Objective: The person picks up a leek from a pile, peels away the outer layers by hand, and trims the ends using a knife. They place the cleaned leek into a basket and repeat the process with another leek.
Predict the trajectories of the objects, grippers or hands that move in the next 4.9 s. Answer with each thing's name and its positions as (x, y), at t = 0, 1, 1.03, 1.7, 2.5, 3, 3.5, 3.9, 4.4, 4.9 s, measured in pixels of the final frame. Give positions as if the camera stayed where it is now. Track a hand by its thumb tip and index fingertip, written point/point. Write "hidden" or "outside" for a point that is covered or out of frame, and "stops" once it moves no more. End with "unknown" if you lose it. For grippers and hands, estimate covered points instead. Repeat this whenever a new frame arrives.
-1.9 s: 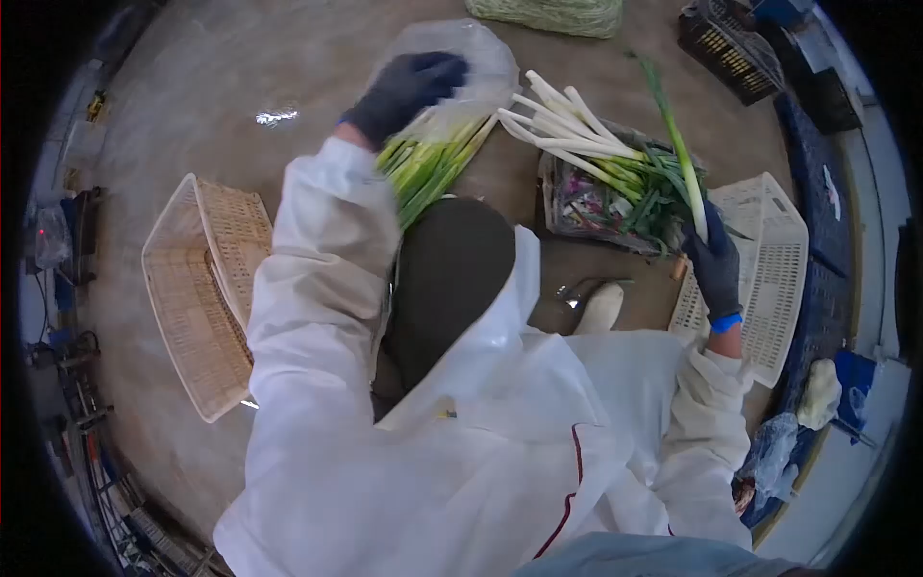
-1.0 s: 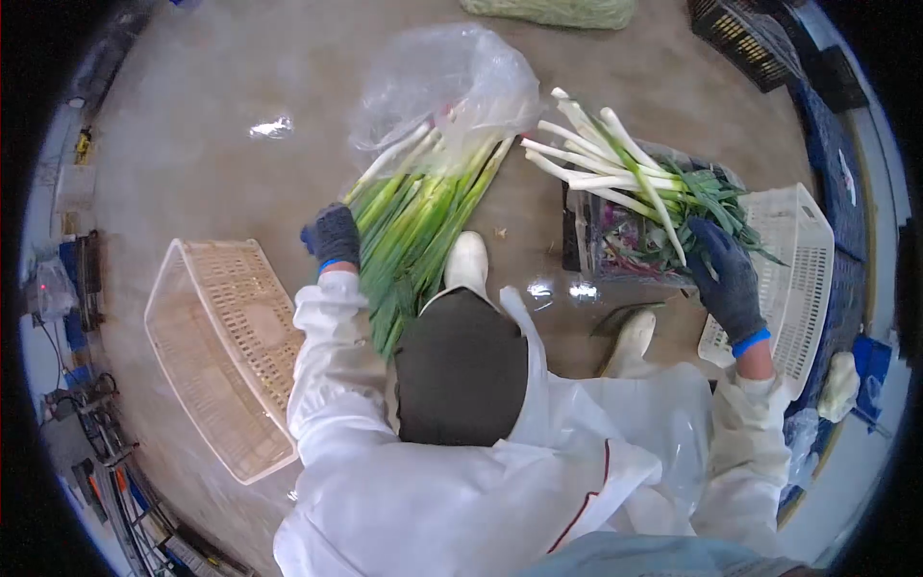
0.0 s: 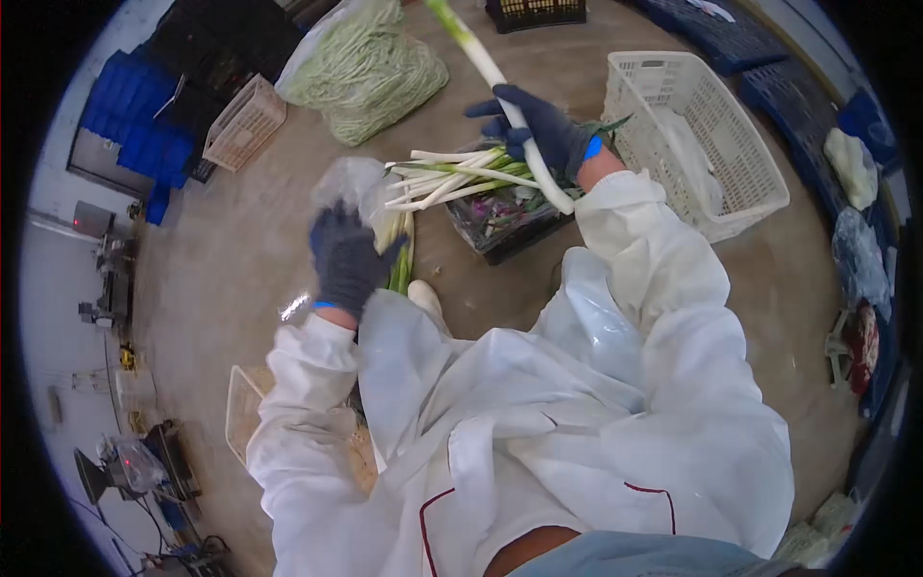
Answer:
thick leek: (493, 75) (499, 51) (497, 51) (455, 69) (411, 92) (408, 103) (415, 107) (415, 108) (417, 97) (409, 115)
left hand: (399, 237)/(362, 225) (275, 293)/(266, 282) (276, 279)/(268, 266) (630, 317)/(710, 259) (386, 93)/(399, 80) (388, 111)/(399, 98) (415, 111)/(438, 102) (409, 108)/(445, 105) (429, 121)/(436, 104) (431, 127)/(435, 107)
right hand: (499, 94)/(475, 117) (508, 74)/(481, 68) (506, 77)/(479, 70) (495, 107)/(482, 88) (471, 127)/(455, 94) (468, 134)/(453, 104) (467, 136)/(452, 101) (462, 134)/(450, 100) (453, 134)/(447, 101) (455, 138)/(439, 108)

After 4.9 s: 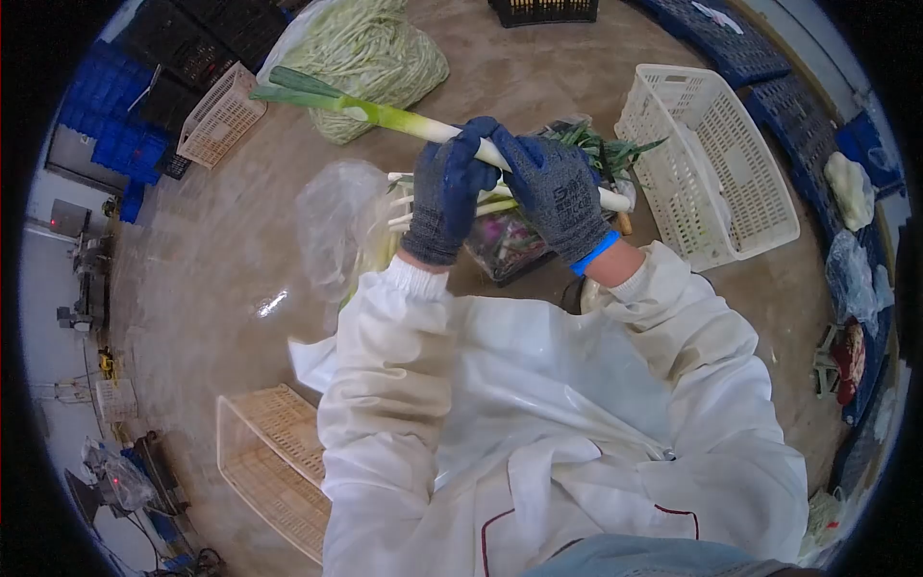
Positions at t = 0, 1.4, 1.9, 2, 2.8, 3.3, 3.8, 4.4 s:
thick leek: (450, 136) (583, 95) (569, 107) (583, 121) (598, 103) (598, 111) (588, 135) (623, 107)
left hand: (490, 162)/(498, 136) (558, 166)/(533, 124) (504, 141)/(496, 146) (490, 135)/(480, 137) (540, 159)/(526, 140) (505, 149)/(508, 145) (382, 111)/(398, 114) (540, 166)/(531, 139)
right hand: (512, 175)/(498, 135) (562, 114)/(546, 99) (548, 132)/(525, 119) (546, 134)/(528, 122) (592, 112)/(576, 89) (578, 127)/(560, 103) (590, 140)/(572, 117) (639, 105)/(607, 76)

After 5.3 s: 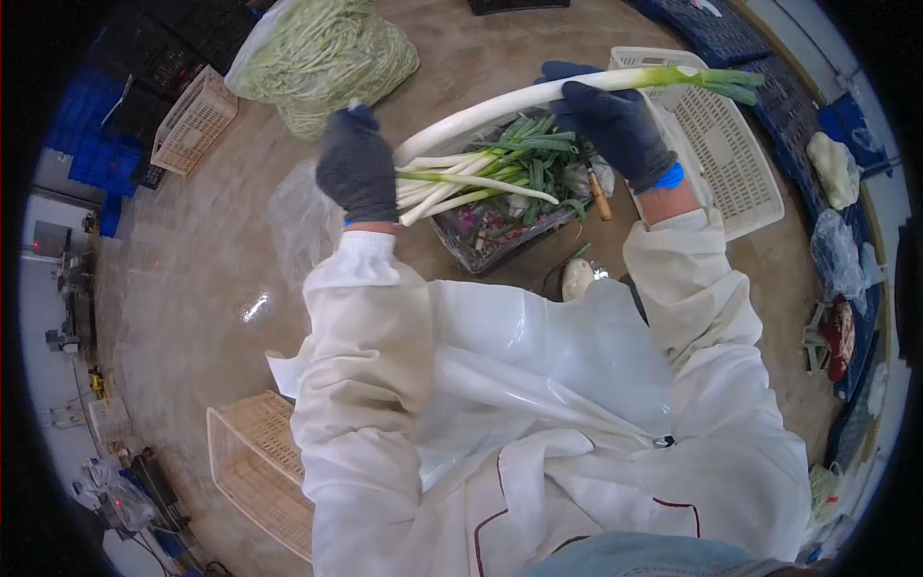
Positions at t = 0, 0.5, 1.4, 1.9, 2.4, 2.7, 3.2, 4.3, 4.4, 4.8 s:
thick leek: (562, 89) (603, 87) (578, 91) (592, 112) (629, 109) (626, 120) (598, 120) (562, 105) (576, 107) (598, 98)
left hand: (359, 111)/(362, 127) (484, 135)/(474, 113) (481, 145)/(478, 126) (449, 132)/(441, 142) (425, 138)/(422, 129) (436, 112)/(458, 107) (425, 121)/(429, 105) (406, 128)/(425, 102) (392, 130)/(407, 99) (491, 163)/(483, 136)
right hand: (568, 92)/(552, 74) (611, 94)/(588, 65) (563, 101)/(541, 88) (547, 148)/(528, 118) (602, 130)/(594, 115) (591, 142)/(569, 112) (557, 131)/(535, 107) (568, 115)/(569, 85) (581, 108)/(577, 86) (589, 92)/(571, 96)

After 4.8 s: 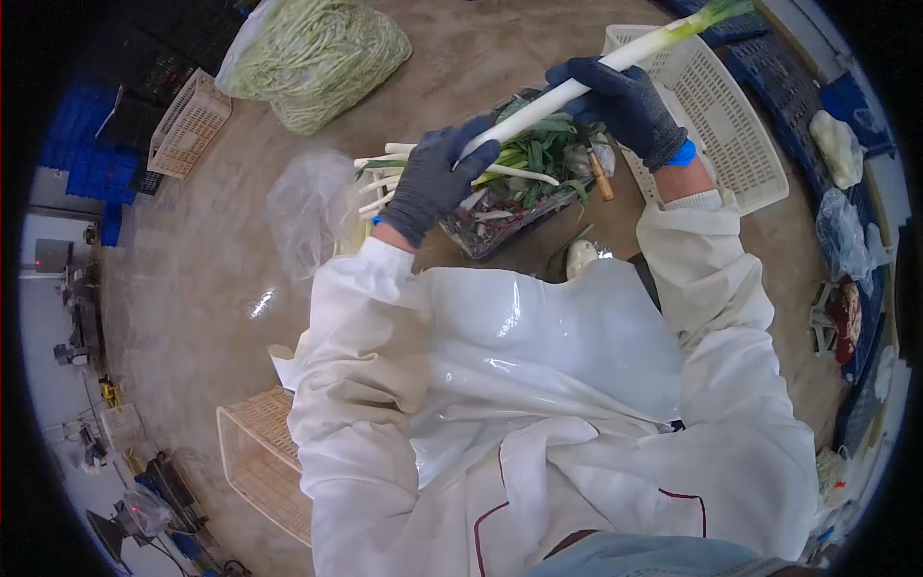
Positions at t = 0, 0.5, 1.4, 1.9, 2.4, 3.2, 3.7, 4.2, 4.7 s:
thick leek: (591, 76) (604, 74) (442, 110) (451, 119) (480, 107) (485, 103) (457, 114) (464, 129) (455, 105)
left hand: (484, 147)/(476, 120) (423, 148)/(427, 137) (416, 105)/(443, 89) (425, 111)/(432, 114) (408, 97)/(429, 117) (381, 116)/(404, 100) (326, 119)/(331, 109) (440, 109)/(453, 103) (412, 100)/(429, 104)
right hand: (581, 70)/(563, 75) (593, 79)/(572, 75) (503, 145)/(505, 128) (508, 138)/(507, 126) (533, 112)/(510, 79) (515, 115)/(499, 82) (512, 167)/(502, 182) (490, 145)/(471, 186) (493, 144)/(497, 135)

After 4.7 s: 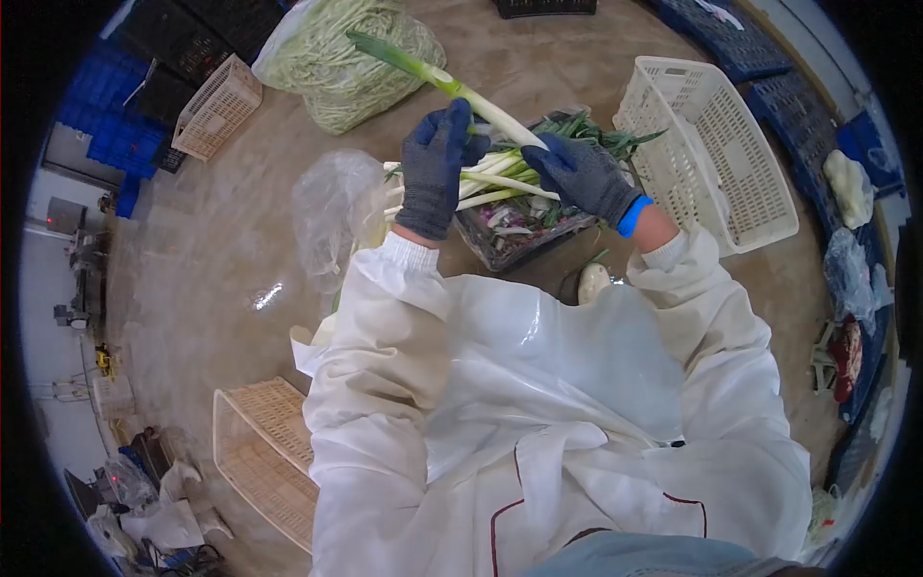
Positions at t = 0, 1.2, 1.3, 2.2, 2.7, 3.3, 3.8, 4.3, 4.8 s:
thick leek: (498, 118) (490, 138) (495, 146) (485, 128) (488, 130) (473, 143) stops
left hand: (461, 108)/(475, 114) (474, 142)/(486, 127) (473, 140)/(480, 131) (460, 112)/(467, 110) (360, 100)/(376, 103) (463, 139)/(466, 117) (424, 111)/(465, 115) (446, 123)/(463, 107) (457, 143)/(464, 123)
right hand: (529, 159)/(532, 152) (521, 170)/(519, 185) (527, 175)/(527, 211) (527, 155)/(528, 172) (529, 160)/(537, 167) (514, 177)/(520, 155) (519, 171)/(516, 170) (523, 166)/(508, 175) (518, 176)/(518, 156)

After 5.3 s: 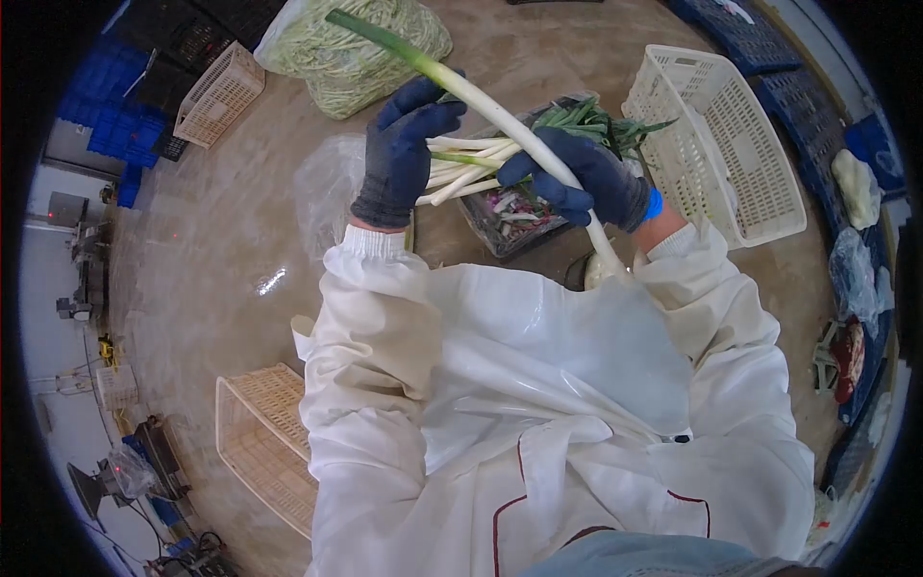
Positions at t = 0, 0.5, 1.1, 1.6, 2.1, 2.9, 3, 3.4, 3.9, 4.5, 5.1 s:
thick leek: (505, 121) (499, 127) (504, 129) (498, 115) (494, 122) (496, 126) (497, 129) (488, 126) (516, 121) (506, 142) (501, 128)
left hand: (444, 114)/(456, 99) (448, 95)/(460, 101) (444, 99)/(444, 86) (350, 93)/(366, 90) (416, 94)/(447, 89) (422, 100)/(460, 96) (444, 124)/(446, 120) (423, 128)/(428, 133) (440, 125)/(445, 101) (418, 103)/(427, 93) (438, 89)/(447, 109)
right hand: (544, 143)/(515, 172) (530, 150)/(504, 163) (532, 148)/(510, 167) (533, 151)/(535, 128) (536, 151)/(526, 109) (562, 147)/(520, 109) (557, 146)/(515, 109) (527, 161)/(513, 128) (543, 156)/(515, 170) (542, 155)/(509, 173) (539, 162)/(531, 124)

